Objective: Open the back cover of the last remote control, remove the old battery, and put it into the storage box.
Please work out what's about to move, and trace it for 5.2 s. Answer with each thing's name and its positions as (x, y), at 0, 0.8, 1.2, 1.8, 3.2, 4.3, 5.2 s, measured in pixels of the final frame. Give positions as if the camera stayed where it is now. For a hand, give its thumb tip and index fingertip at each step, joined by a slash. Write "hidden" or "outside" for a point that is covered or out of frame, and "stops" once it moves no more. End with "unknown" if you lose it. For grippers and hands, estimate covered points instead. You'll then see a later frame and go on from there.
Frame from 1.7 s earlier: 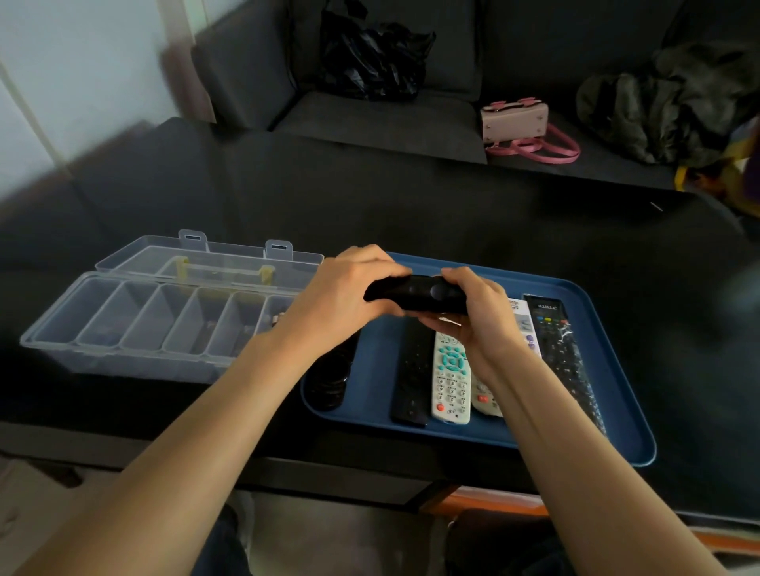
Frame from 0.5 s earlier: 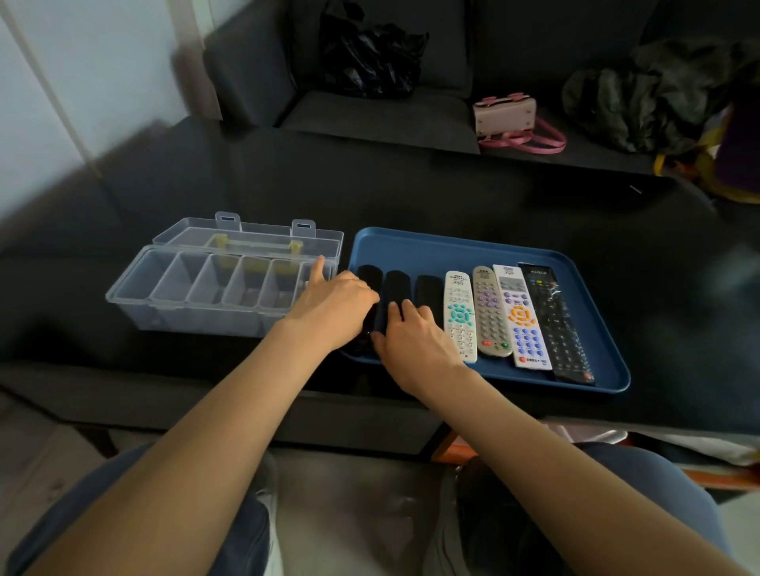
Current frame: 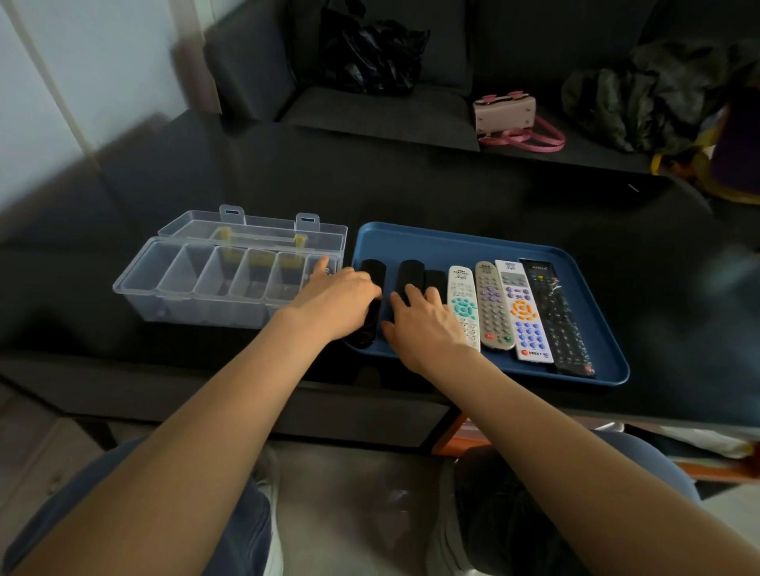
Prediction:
slim black remote: (368, 304) (366, 284) (405, 253) (402, 245) (400, 232) (392, 237) (426, 248)
black battery cover: hidden hidden hidden hidden (370, 215) (363, 212) (386, 263)
left hand: (367, 296)/(382, 290) (346, 263)/(344, 245) (369, 253)/(378, 211) (385, 249)/(380, 236) (388, 229)/(352, 205) (379, 207)/(369, 206) (383, 279)/(382, 264)
right hand: (382, 317)/(393, 287) (363, 275)/(377, 279) (403, 252)/(381, 265) (403, 244)/(404, 258) (398, 243)/(400, 253) (393, 237)/(388, 254) (429, 248)/(405, 253)

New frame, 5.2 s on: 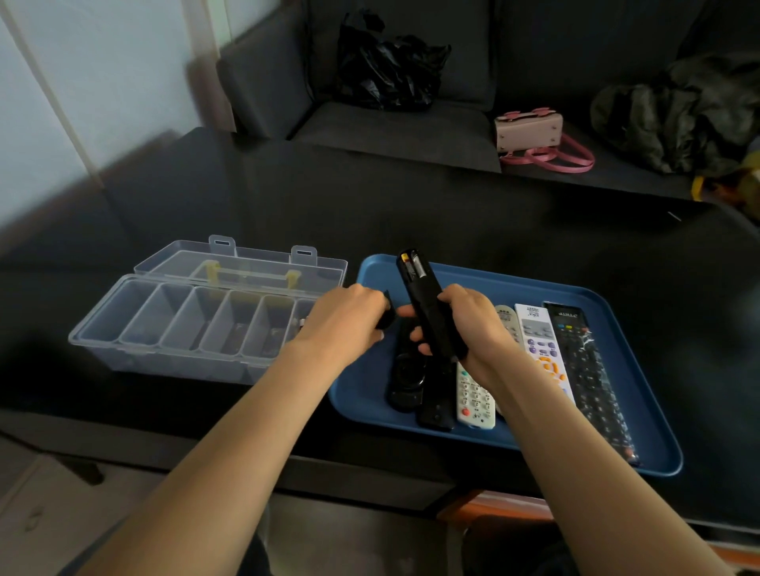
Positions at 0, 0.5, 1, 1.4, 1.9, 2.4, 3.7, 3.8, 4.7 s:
slim black remote: (431, 305) (408, 305) (398, 301) (400, 301) (400, 300) (394, 311) (400, 301) (398, 301) (392, 305)
black battery cover: (386, 311) (373, 324) stops
black and orange battery: (408, 267) (379, 259) (371, 254) (372, 255) (371, 257) (365, 270) hidden hidden hidden
silver battery: (418, 266) (388, 259) (381, 256) (383, 257) (383, 259) (376, 272) (384, 257) (382, 257) (375, 265)
left hand: (383, 326)/(384, 308) (393, 262)/(374, 224) (387, 267)/(368, 232) (384, 265)/(368, 238) (375, 256)/(367, 242) (355, 252)/(359, 257) (387, 262)/(369, 230) (386, 262)/(368, 228) (373, 267)/(371, 246)
right hand: (437, 295)/(409, 299) (398, 288)/(384, 276) (391, 284)/(376, 271) (392, 281)/(377, 274) (391, 281)/(378, 273) (386, 292)/(372, 280) (392, 282)/(377, 277) (392, 282)/(376, 276) (382, 286)/(368, 288)

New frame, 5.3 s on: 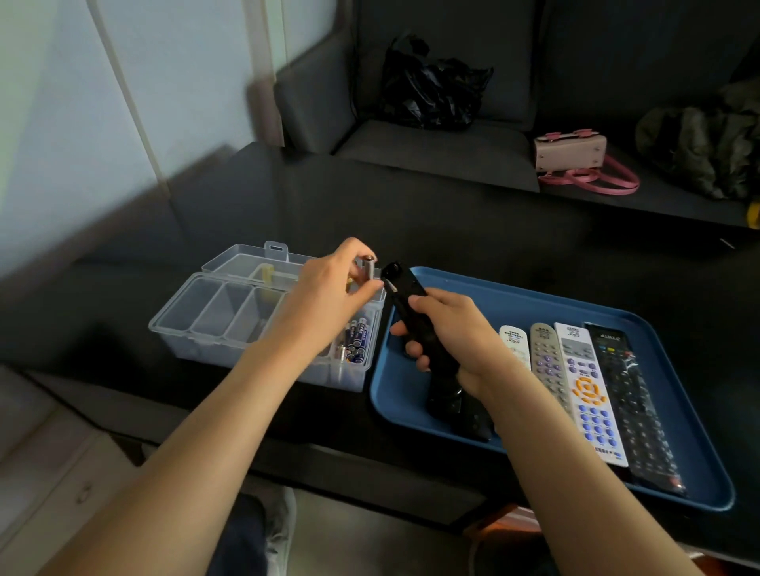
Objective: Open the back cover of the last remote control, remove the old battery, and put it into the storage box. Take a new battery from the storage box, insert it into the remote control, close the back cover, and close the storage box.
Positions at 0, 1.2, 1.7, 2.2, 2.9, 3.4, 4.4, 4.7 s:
slim black remote: (419, 319) (399, 311) (258, 304) (234, 315) (224, 319) (217, 317) (392, 293) (418, 298)
silver battery: (369, 270) (354, 316) hidden hidden hidden hidden hidden hidden
left hand: (382, 280)/(373, 262) (360, 310)/(370, 278) (164, 304)/(198, 294) (192, 360)/(210, 330) (181, 342)/(187, 336) (163, 319)/(181, 305) (352, 242)/(354, 232) (375, 243)/(381, 233)
right hand: (409, 298)/(397, 308) (393, 290)/(378, 297) (250, 284)/(237, 286) (224, 298)/(214, 299) (214, 302)/(203, 305) (202, 302)/(200, 294) (381, 269)/(368, 272) (408, 279)/(395, 282)

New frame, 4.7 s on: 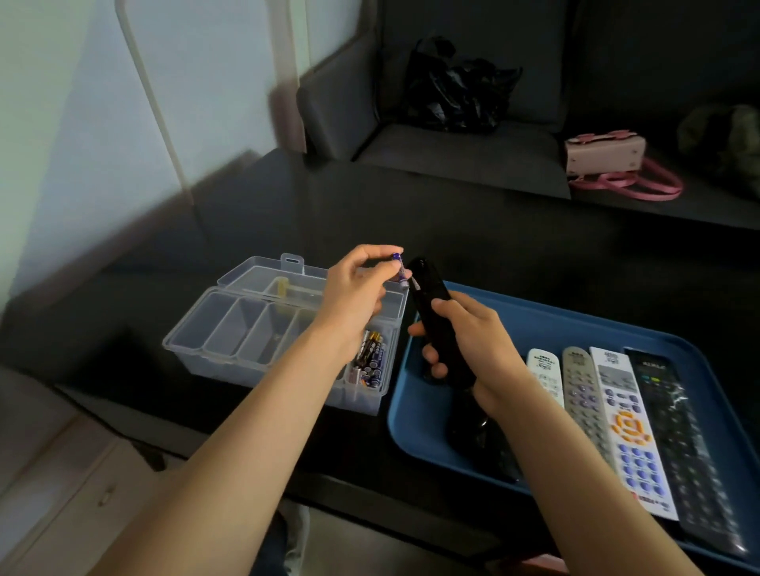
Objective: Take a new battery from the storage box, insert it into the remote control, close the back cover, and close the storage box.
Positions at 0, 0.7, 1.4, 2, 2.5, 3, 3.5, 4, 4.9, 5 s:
slim black remote: (442, 322) (444, 323) (441, 322) (452, 324) (470, 324) (475, 331) (478, 334) (471, 333) (486, 341) (492, 341)
blue and silver battery: (399, 267) (420, 275) (418, 279) (433, 286) (447, 288) (450, 291) (447, 286) (444, 281) (454, 288) (469, 300)
blue and silver battery: hidden (386, 275) hidden hidden (426, 265) (457, 282) (455, 281) (454, 280) (464, 287) (477, 297)
left hand: (396, 262)/(402, 251) (425, 263)/(417, 259) (422, 266)/(409, 261) (426, 272)/(429, 282) (437, 270)/(439, 256) (452, 268)/(439, 271) (469, 295)/(467, 288) (464, 289)/(458, 248) (474, 298)/(468, 266) (469, 285)/(463, 264)
right hand: (431, 301)/(417, 303) (436, 302)/(421, 295) (432, 302)/(420, 295) (442, 305)/(426, 306) (459, 301)/(444, 297) (463, 306)/(448, 301) (465, 309)/(447, 310) (472, 307)/(446, 306) (485, 317)/(463, 313) (492, 316)/(469, 312)

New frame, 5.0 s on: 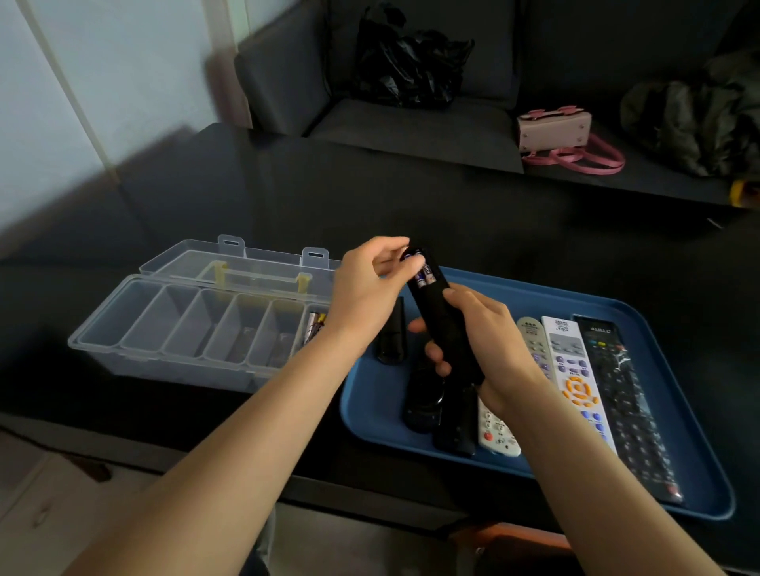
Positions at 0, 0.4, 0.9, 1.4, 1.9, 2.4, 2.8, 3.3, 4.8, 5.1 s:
slim black remote: (443, 316) (473, 329) (496, 319) (479, 304) (475, 294) (470, 289) (469, 292) (470, 291) (443, 280) (455, 279)
black battery cover: (391, 333) (402, 307) (415, 275) (435, 286) (430, 290) (422, 290) (420, 292) (428, 292) (399, 267) (409, 264)
blue and silver battery: (418, 274) (442, 284) (459, 273) hidden hidden hidden hidden hidden hidden hidden
blue and silver battery: (426, 271) (451, 280) (469, 271) hidden hidden hidden hidden hidden hidden hidden
left hand: (419, 259)/(412, 237) (405, 313)/(384, 285) (404, 270)/(402, 268) (423, 302)/(434, 261) (422, 305)/(442, 259) (420, 308)/(435, 261) (426, 311)/(439, 262) (434, 313)/(447, 261) (424, 262)/(390, 253) (440, 255)/(409, 267)
right hand: (442, 290)/(418, 287) (453, 311)/(439, 304) (469, 309)/(460, 294) (474, 292)/(468, 284) (496, 262)/(479, 282) (485, 254)/(482, 280) (493, 254)/(485, 282) (483, 252)/(476, 282) (464, 271)/(453, 282) (475, 268)/(464, 281)

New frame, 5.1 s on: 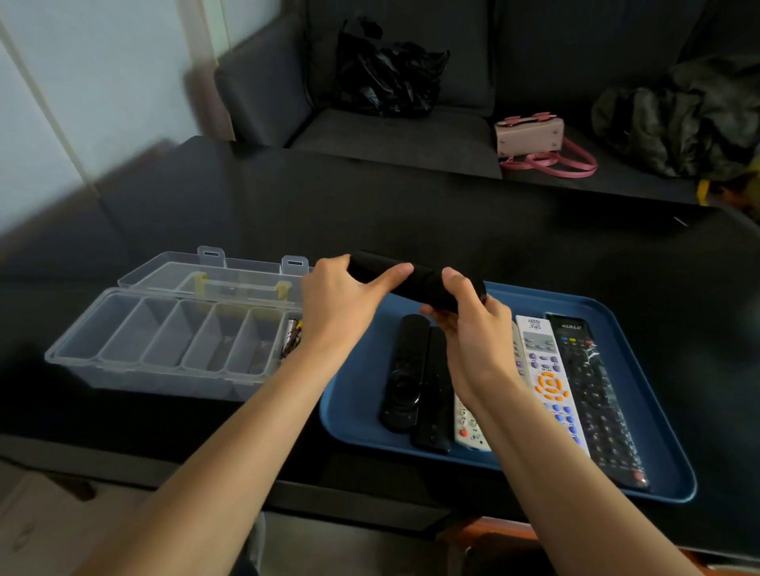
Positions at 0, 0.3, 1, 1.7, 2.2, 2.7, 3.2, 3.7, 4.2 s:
slim black remote: (417, 281) (411, 284) (362, 368) (360, 393) (322, 403) stops
clear plastic storage box with lid: (188, 333) (188, 333) (188, 333) (188, 333) (188, 333) (187, 335) (164, 361) (170, 359) (158, 367)
left hand: (411, 259)/(384, 271) (403, 263)/(380, 279) (358, 328)/(376, 304) (358, 385)/(375, 363) (260, 275)/(266, 235) (228, 264)/(190, 166) (180, 370)/(200, 313) (164, 401)/(209, 329) (162, 366)/(192, 321)
right hand: (444, 271)/(434, 283) (433, 272)/(422, 286) (364, 387)/(358, 339) (397, 387)/(394, 341) (319, 286)/(342, 263) (311, 279)/(325, 250) (245, 370)/(242, 316) (279, 390)/(242, 325) (240, 392)/(240, 330)

